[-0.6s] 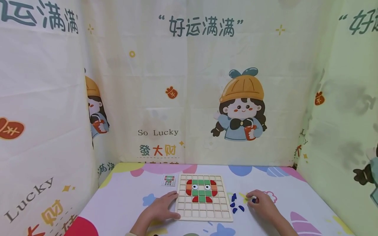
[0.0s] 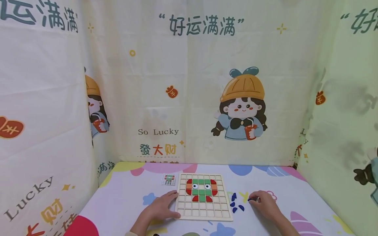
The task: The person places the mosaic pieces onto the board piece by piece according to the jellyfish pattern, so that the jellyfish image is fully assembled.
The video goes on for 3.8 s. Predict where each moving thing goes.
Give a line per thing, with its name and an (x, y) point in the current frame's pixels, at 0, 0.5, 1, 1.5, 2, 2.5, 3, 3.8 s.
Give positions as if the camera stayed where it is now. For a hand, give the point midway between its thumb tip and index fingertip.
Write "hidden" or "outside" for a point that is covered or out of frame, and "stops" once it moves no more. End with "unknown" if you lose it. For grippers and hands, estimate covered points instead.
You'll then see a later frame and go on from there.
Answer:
blue half-round mosaic piece: (250, 199) (239, 197) (239, 197) (233, 198) (215, 203) (211, 205) stops
right hand: (250, 203) (240, 200) (238, 201) (233, 203) (214, 208) (209, 210) (219, 203) (238, 201)

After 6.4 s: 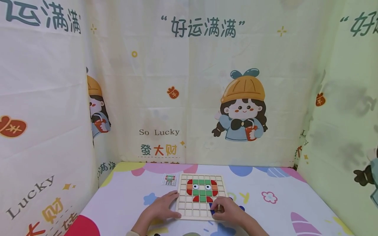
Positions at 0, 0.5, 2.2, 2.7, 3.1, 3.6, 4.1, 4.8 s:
blue half-round mosaic piece: hidden hidden (230, 200) (221, 199) (210, 202) (206, 205) stops
right hand: (211, 217) (221, 207) (230, 204) (219, 204) (208, 207) (203, 210) (203, 209) (234, 208)

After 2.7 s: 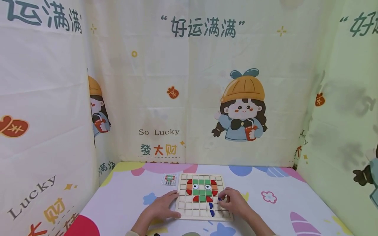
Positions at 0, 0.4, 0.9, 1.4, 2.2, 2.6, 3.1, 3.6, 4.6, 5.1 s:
blue half-round mosaic piece: (220, 199) (210, 202) (205, 204) stops
blue half-round mosaic piece: (242, 208) (242, 208) (242, 208) (242, 208) (241, 207) (241, 207) (238, 206) (237, 205) (230, 203) (213, 208)
right hand: (218, 204) (208, 207) (202, 210) (202, 208) (233, 208) (240, 212) (239, 210) (236, 209) (229, 208) (212, 213)

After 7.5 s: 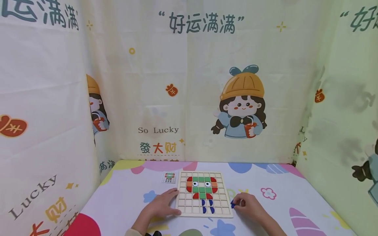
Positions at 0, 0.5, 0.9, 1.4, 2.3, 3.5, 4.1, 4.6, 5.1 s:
blue half-round mosaic piece: (233, 205) (236, 198) (234, 199) (232, 197) (233, 195) (217, 196) (199, 201) stops
right hand: (235, 210) (238, 204) (237, 204) (233, 201) (233, 200) (215, 201) (196, 205) (194, 205) (213, 199)

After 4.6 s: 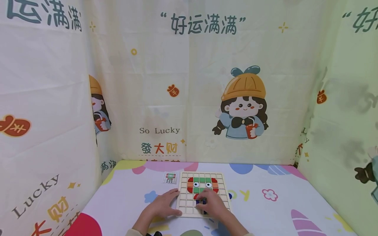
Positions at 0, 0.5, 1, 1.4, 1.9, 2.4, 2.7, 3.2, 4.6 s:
blue half-round mosaic piece: (230, 195) (231, 195) (231, 195) (231, 196) (232, 196) (235, 195) (235, 194) (223, 198) hidden
right hand: (195, 206) (214, 200) (231, 198) (230, 199) (231, 200) (235, 199) (234, 199) (221, 202) unknown

